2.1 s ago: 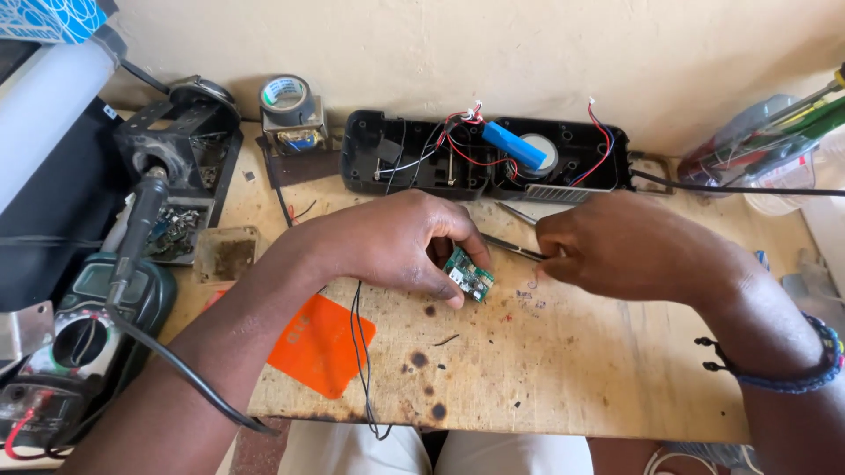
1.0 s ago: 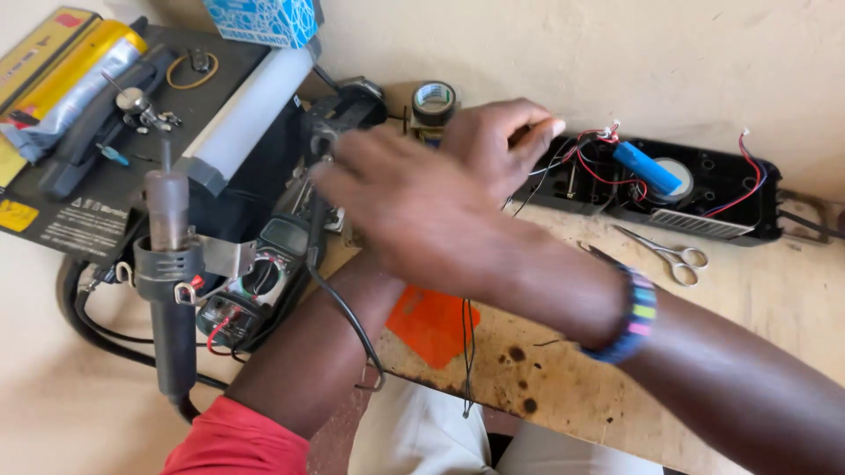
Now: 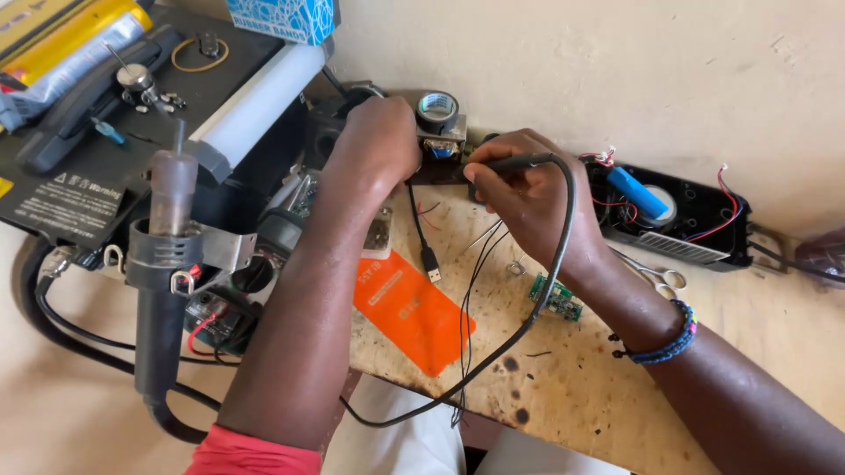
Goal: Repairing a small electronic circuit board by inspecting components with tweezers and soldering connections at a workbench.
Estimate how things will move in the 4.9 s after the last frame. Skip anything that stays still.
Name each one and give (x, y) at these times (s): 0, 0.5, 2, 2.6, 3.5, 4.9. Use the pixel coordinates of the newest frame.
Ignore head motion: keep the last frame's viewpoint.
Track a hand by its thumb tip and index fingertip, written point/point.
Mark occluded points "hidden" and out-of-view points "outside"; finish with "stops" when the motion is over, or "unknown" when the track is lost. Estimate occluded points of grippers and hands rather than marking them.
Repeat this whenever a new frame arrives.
black-handled soldering iron: (491, 166) (488, 182) (486, 145) (506, 137) (492, 136) (500, 131)
left hand: (400, 176)/(392, 159) (394, 143)/(403, 156) (398, 136)/(403, 141) (392, 143)/(401, 159) (401, 140)/(405, 145) (395, 134)/(400, 141)
right hand: (467, 166)/(473, 161) (469, 186)/(458, 169) (451, 161)/(453, 160) (478, 154)/(472, 168) (450, 155)/(457, 156) (459, 154)/(463, 164)

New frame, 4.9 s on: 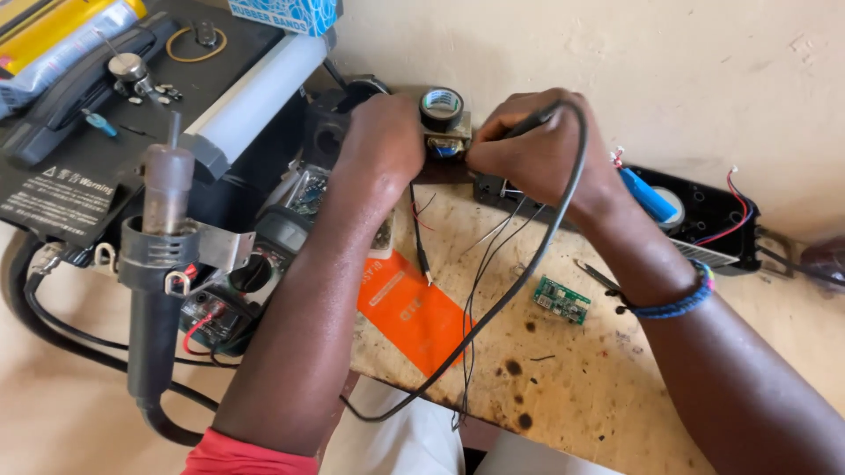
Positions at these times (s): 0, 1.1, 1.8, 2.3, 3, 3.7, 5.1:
black-handled soldering iron: (512, 131) (552, 112) (515, 134) (511, 138) (489, 150) (506, 136) (497, 147)
right hand: (470, 154)/(474, 164) (570, 90)/(571, 98) (466, 164)/(475, 174) (464, 166)/(476, 169) (455, 155)/(456, 161) (467, 148)/(468, 152) (452, 166)/(462, 164)

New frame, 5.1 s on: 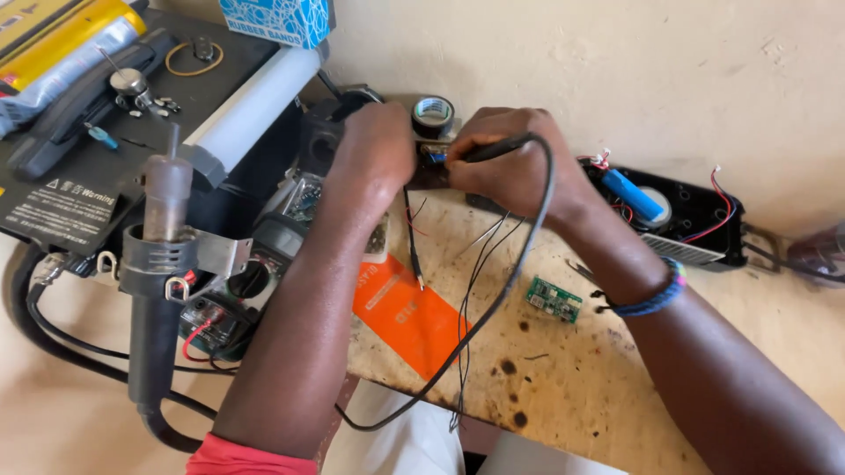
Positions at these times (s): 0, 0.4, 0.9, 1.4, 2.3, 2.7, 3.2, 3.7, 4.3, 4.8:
black-handled soldering iron: (482, 152) (481, 142) (487, 144) (573, 106) (548, 102) (505, 139) (504, 138) (497, 137) (503, 132) (510, 132)
left hand: (393, 149)/(396, 144) (400, 140)/(400, 144) (402, 140)/(401, 146) (393, 147)/(397, 162) (396, 150)/(396, 153) (397, 142)/(398, 148) (400, 139)/(400, 146) (396, 149)/(397, 144) (401, 135)/(400, 145) (406, 143)/(405, 144)
right hand: (439, 170)/(448, 168) (444, 158)/(453, 165) (447, 164)/(455, 168) (598, 97)/(583, 90) (576, 84)/(547, 81) (463, 160)/(466, 164) (453, 168)/(466, 172) (450, 169)/(459, 172) (453, 164)/(466, 165) (455, 162)/(464, 163)

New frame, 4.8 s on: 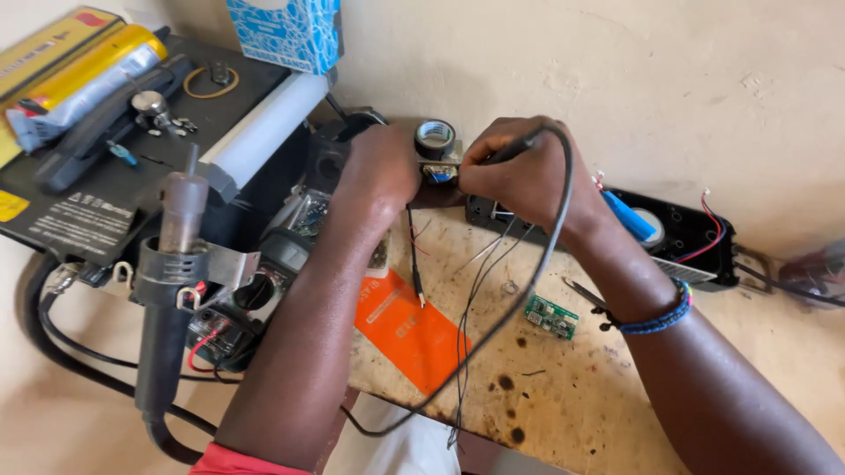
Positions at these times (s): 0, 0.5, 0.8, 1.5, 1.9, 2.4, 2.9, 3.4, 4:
black-handled soldering iron: (506, 152) (497, 151) (505, 150) (500, 158) (516, 142) (501, 159) (503, 155) (616, 99) (644, 114)
left hand: (407, 160)/(406, 160) (404, 152)/(404, 154) (400, 164)/(399, 161) (413, 182)/(405, 159) (412, 176)/(404, 154) (406, 190)/(400, 164) (408, 183)/(401, 164) (401, 200)/(395, 174) (392, 178)/(399, 185)
right hand: (453, 179)/(462, 180) (451, 179)/(456, 185) (462, 178)/(466, 181) (450, 169)/(463, 178) (468, 175)/(475, 182) (452, 182)/(458, 185) (452, 172)/(461, 181) (654, 79)/(619, 75) (683, 90)/(661, 88)

